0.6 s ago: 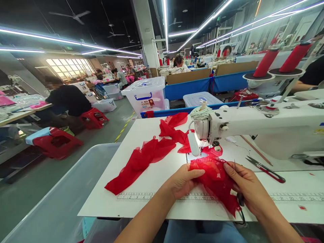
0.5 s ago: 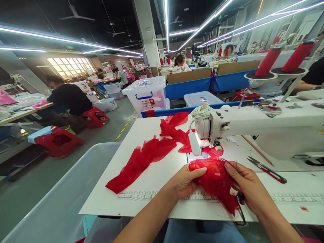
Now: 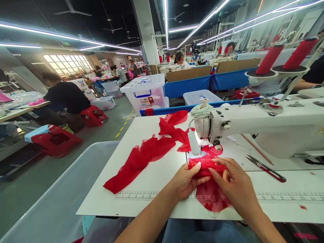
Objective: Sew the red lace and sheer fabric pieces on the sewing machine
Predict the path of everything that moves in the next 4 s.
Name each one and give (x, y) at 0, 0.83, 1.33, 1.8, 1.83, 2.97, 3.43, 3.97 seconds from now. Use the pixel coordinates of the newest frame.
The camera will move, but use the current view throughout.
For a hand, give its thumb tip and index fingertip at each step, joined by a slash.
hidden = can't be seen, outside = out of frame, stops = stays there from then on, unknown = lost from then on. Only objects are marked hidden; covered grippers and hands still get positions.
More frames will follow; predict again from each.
red lace and sheer fabric piece: (210, 180) (209, 180) (209, 183) (211, 181) (211, 181) (201, 173) (196, 176) (197, 173)
black loop-handled scissors: (237, 200) (230, 197) (231, 195) (246, 197) (242, 197) hidden hidden hidden
left hand: (203, 163)/(207, 165) (197, 161)/(202, 164) (196, 163)/(198, 165) (198, 160)/(202, 166) (199, 161)/(204, 167) (199, 177)/(198, 180) (175, 152)/(179, 155) (187, 155)/(184, 157)
right hand: (214, 167)/(214, 162) (224, 160)/(223, 168) (234, 156)/(237, 168) (244, 166)/(244, 170) (237, 168)/(236, 168) (210, 198)/(206, 209) unknown

